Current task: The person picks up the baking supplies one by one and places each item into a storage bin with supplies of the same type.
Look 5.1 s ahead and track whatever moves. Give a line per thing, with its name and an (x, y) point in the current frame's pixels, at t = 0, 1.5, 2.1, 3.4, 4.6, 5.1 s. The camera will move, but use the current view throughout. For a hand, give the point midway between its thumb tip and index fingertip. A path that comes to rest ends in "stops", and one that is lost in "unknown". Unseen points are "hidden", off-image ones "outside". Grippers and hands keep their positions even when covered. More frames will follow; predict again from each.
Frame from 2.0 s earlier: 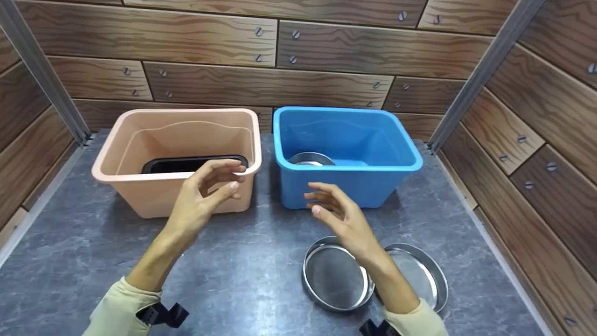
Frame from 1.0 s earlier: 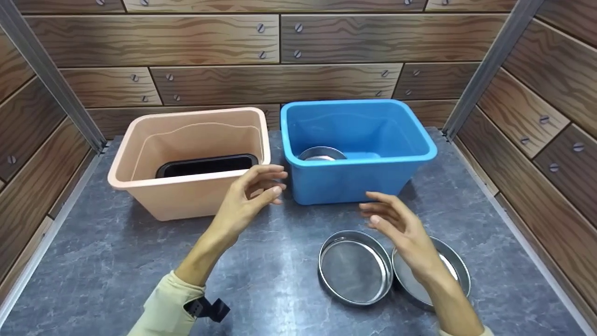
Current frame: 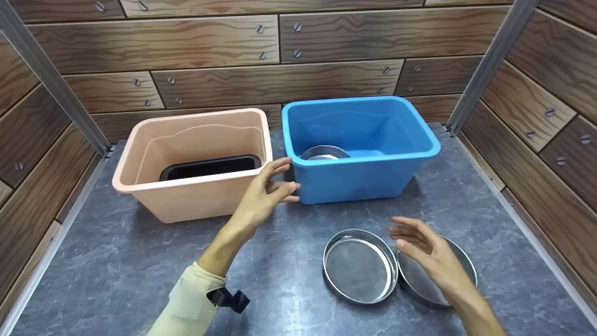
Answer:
round steel flour sieve: (437, 271) (437, 271) (437, 271) (436, 271) (434, 260) (436, 240)
left hand: (302, 176) (314, 165) (311, 160) stops
right hand: (399, 232) (475, 241) (463, 245) (464, 256) (467, 253) (477, 242)

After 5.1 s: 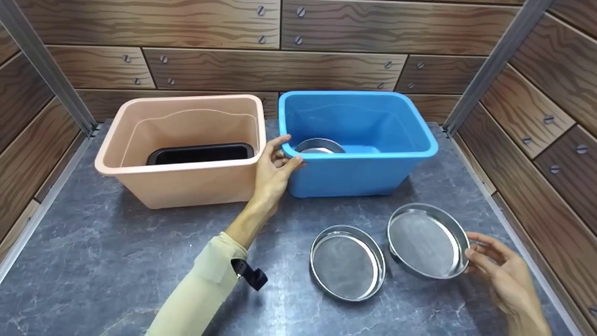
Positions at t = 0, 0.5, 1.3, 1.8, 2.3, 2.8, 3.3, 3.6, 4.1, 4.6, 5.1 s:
round steel flour sieve: (427, 242) (431, 220) (422, 151) (412, 125) (400, 122) (397, 125) (365, 148) stops
right hand: (466, 246) (474, 227) (464, 168) (447, 147) (431, 143) (429, 140) (426, 142) (427, 141) (429, 141) (428, 148) (428, 167)

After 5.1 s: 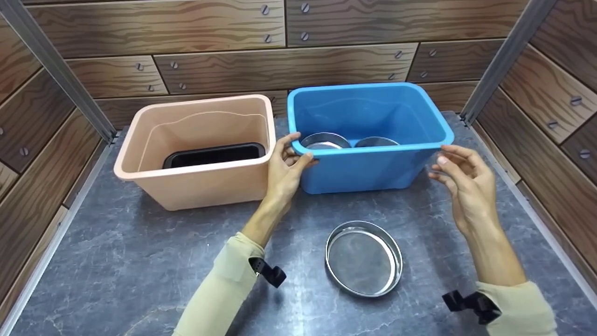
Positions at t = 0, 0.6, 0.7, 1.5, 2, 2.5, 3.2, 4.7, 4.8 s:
round steel flour sieve: (364, 259) (364, 259) (364, 259) (364, 259) (364, 259) (361, 261) (362, 260) (377, 210) (377, 206)
right hand: (443, 158) (430, 192) (425, 198) (402, 225) (396, 233) (390, 242) (392, 241) (417, 206) (418, 202)

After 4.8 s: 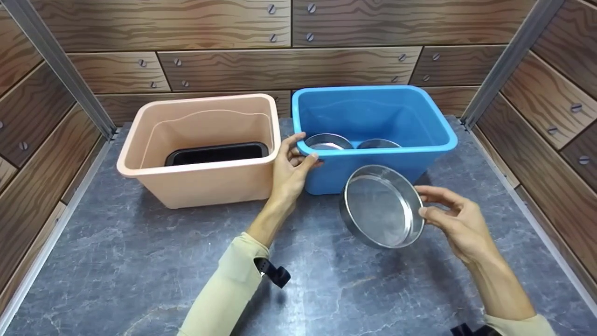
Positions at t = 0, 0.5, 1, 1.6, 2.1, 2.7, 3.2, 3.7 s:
round steel flour sieve: (382, 207) (392, 180) (406, 146) (414, 123) (411, 115) (397, 112) (378, 139) (378, 139)
right hand: (421, 204) (433, 185) (449, 159) (452, 144) (446, 139) (431, 134) stops

